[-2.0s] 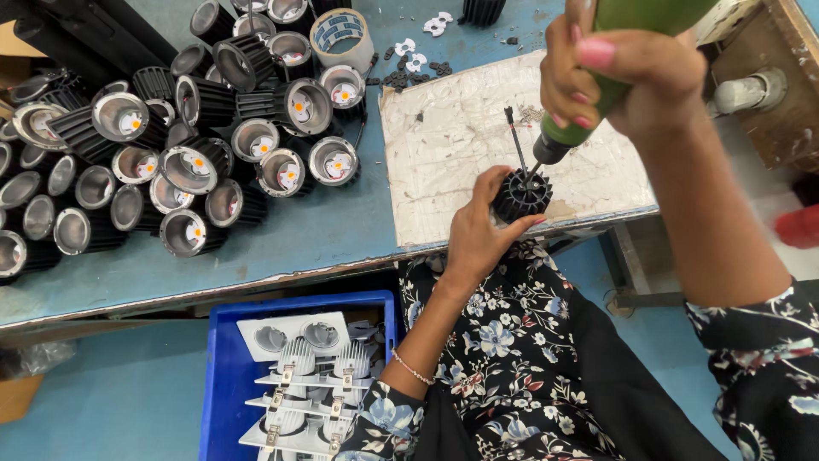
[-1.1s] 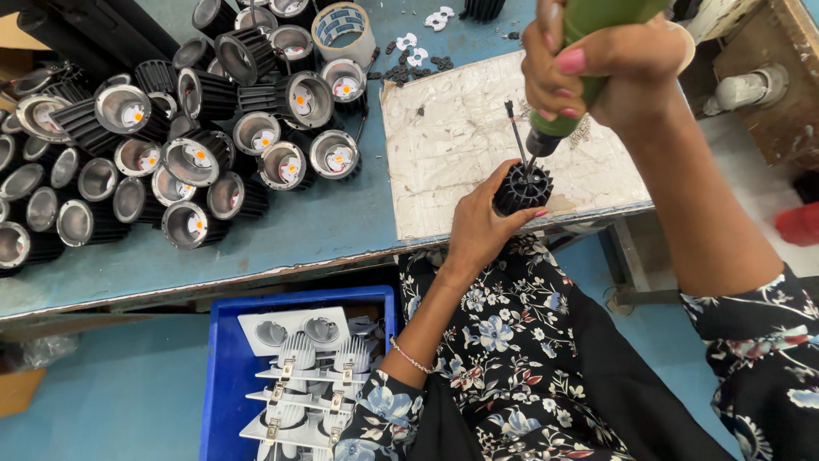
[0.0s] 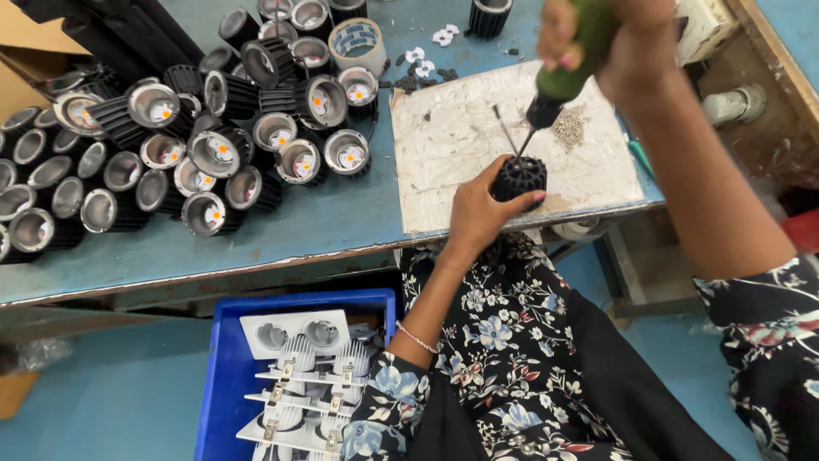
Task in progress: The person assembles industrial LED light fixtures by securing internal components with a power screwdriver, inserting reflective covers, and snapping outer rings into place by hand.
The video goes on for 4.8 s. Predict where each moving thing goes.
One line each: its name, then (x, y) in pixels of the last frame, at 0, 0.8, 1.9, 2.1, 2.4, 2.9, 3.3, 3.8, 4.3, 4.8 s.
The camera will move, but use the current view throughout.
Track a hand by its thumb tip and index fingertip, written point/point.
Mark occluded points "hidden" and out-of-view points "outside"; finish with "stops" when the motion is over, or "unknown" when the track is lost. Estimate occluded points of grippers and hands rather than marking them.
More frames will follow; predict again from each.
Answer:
green power screwdriver: (572, 58) (665, 58) (583, 87) (579, 88) (599, 70) (594, 69) (593, 66) (599, 64) (590, 48) (693, 24)
left hand: (542, 198)/(514, 162) (545, 212)/(517, 161) (546, 210)/(518, 158) (548, 210)/(518, 159) (547, 209)/(516, 158) (546, 208)/(516, 156) (546, 209)/(516, 159) (545, 207)/(515, 156) (545, 197)/(513, 155) (545, 195)/(524, 181)
right hand: outside/(578, 36) (752, 24)/(670, 61) (596, 27)/(595, 79) (572, 29)/(585, 70) (622, 36)/(603, 78) (692, 51)/(597, 67) (696, 50)/(594, 67) (700, 40)/(595, 71) outside/(602, 43) outside/(702, 20)

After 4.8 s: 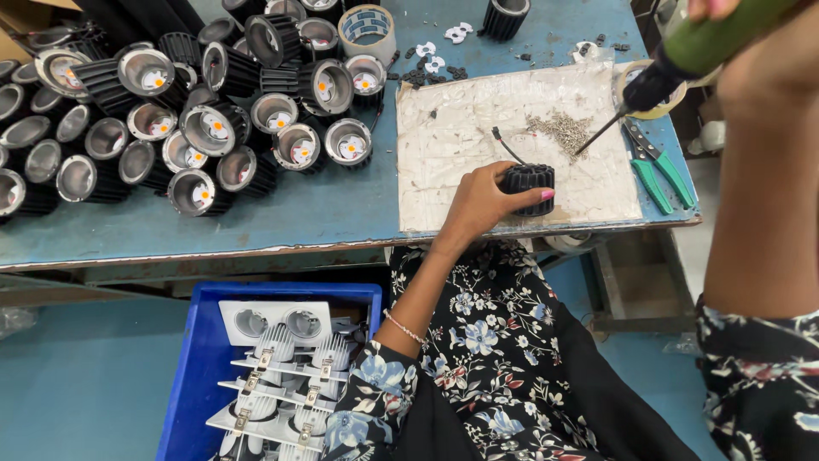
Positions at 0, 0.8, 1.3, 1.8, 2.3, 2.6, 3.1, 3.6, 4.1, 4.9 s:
green power screwdriver: (710, 41) (639, 72) (609, 87) (623, 74) (616, 63) (617, 63) (628, 46) (650, 59) (672, 58) (670, 68)
left hand: (547, 198)/(525, 183) (546, 211)/(522, 159) stops
right hand: outside/(719, 38) (706, 36)/(635, 86) (628, 28)/(619, 81) (723, 60)/(620, 81) (698, 53)/(610, 57) (739, 42)/(613, 56) (720, 41)/(616, 55) (766, 52)/(641, 53) (781, 21)/(667, 32) (730, 41)/(653, 45)

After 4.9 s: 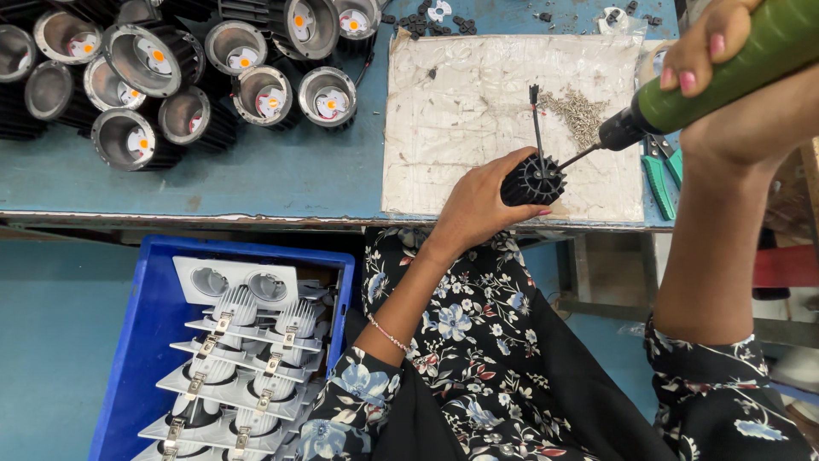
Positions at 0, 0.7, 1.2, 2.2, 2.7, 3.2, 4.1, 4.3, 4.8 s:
green power screwdriver: (729, 70) (724, 76) (728, 68) hidden hidden hidden outside outside (736, 40)
black finned LED housing with wire: (532, 182) (533, 183) (531, 182) (497, 158) (425, 181) (129, 232) (543, 191) (532, 187) (537, 177)
left hand: (547, 212)/(531, 148) (546, 212)/(532, 147) (548, 212)/(530, 149) (507, 164)/(497, 129) (448, 195)/(429, 133) (119, 222)/(100, 214) (570, 219)/(541, 159) (562, 211)/(522, 160) (552, 207)/(547, 156)
right hand: (813, 49)/(714, 39) (771, 55)/(703, 45) (757, 44)/(713, 36) (777, 136)/(788, 126) (524, 141)/(530, 119) (533, 147)/(538, 130) outside outside outside

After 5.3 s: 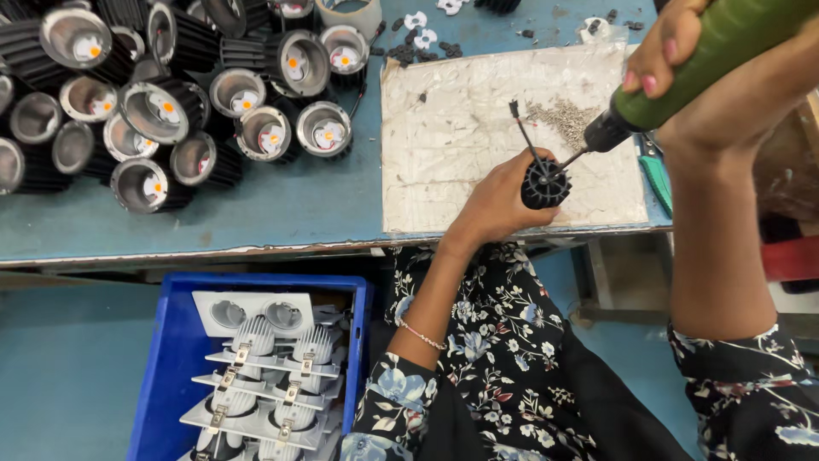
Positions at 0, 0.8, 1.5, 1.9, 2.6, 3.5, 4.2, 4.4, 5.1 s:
green power screwdriver: (697, 61) (698, 60) (686, 40) (675, 42) (674, 41) outside (701, 21) (698, 20) outside
black finned LED housing with wire: (544, 186) (545, 180) (544, 181) (544, 180) (545, 179) (532, 177) (529, 186) (523, 185) (430, 140)
left hand: (556, 212)/(549, 161) (553, 208)/(544, 157) (557, 208)/(546, 156) (555, 207)/(544, 155) (556, 205)/(543, 154) (553, 184)/(534, 163) (549, 221)/(531, 143) (544, 217)/(519, 158) (418, 135)/(416, 91)
right hand: (697, 11)/(690, 27) (651, 16)/(649, 43) (802, 26)/(672, 45) (813, 30)/(660, 42) outside/(661, 47) outside outside outside (567, 162)/(578, 154)

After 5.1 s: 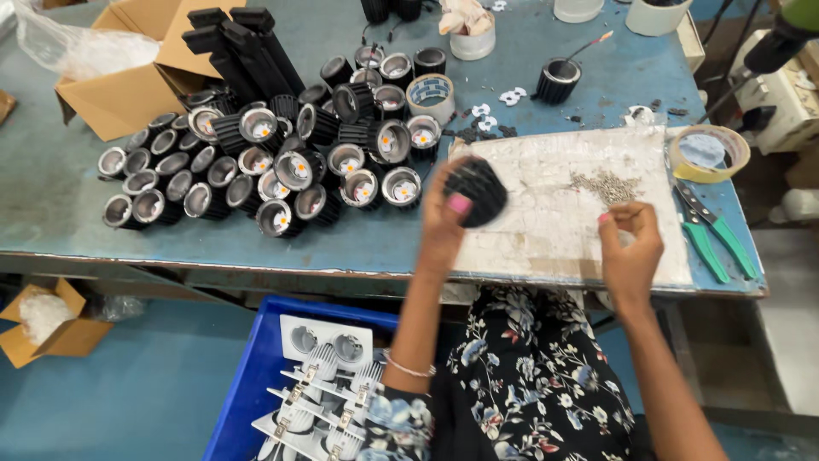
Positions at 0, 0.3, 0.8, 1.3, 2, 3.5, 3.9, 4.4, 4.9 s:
black finned LED housing with wire: (475, 192) (314, 34) (321, 61) (326, 78) stops
black finned LED housing with wire: (557, 81) (557, 81) (557, 81) (557, 81) (565, 119) (629, 323) (645, 319) (624, 295) (613, 271)
left hand: (460, 186)/(464, 154) (331, 27)/(300, 1) (316, 66)/(317, 59) (519, 65)/(506, 26) (574, 133)/(540, 101) (668, 352)/(623, 281) (688, 337)/(629, 278) (637, 330)/(619, 260) (620, 298)/(596, 245)
right hand: (603, 215)/(614, 208) (587, 223)/(598, 214) (580, 220)/(590, 211) (586, 220)/(595, 214) (595, 218)/(602, 217) (628, 323)/(619, 298) (667, 329)/(665, 304) (640, 290)/(625, 274) (617, 295)/(603, 279)

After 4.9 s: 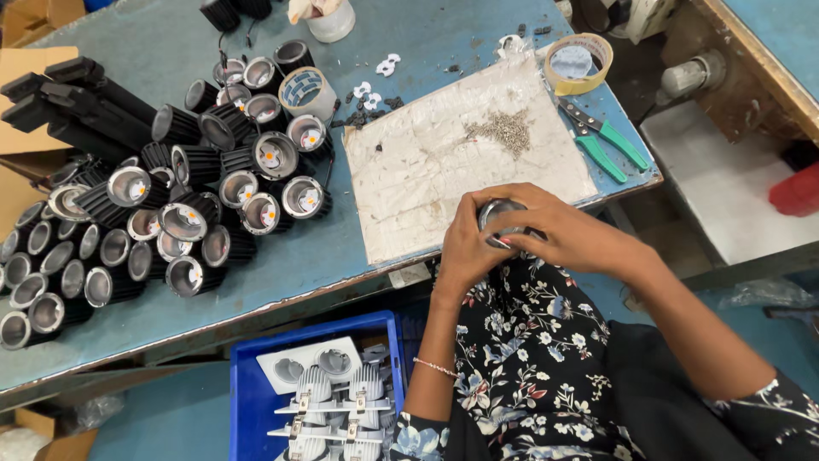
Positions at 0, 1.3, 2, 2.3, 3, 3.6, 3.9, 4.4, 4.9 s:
black finned LED housing with wire: (502, 223) (494, 221) (466, 197) (474, 202) (481, 200) (481, 198) (481, 204) (479, 202) (468, 194)
left hand: (525, 241)/(488, 200) (515, 243)/(489, 195) (489, 213)/(465, 170) (495, 222)/(472, 174) (470, 196)/(470, 185) (467, 190)/(473, 188) (468, 199)/(478, 201) (470, 195)/(480, 199) (462, 191)/(469, 194)
right hand: (505, 247)/(490, 237) (509, 220)/(502, 210) (479, 191)/(474, 180) (482, 189)/(476, 175) (495, 191)/(490, 182) (494, 186)/(493, 184) (489, 219)/(484, 174) (487, 220)/(484, 176) (476, 223)/(466, 168)

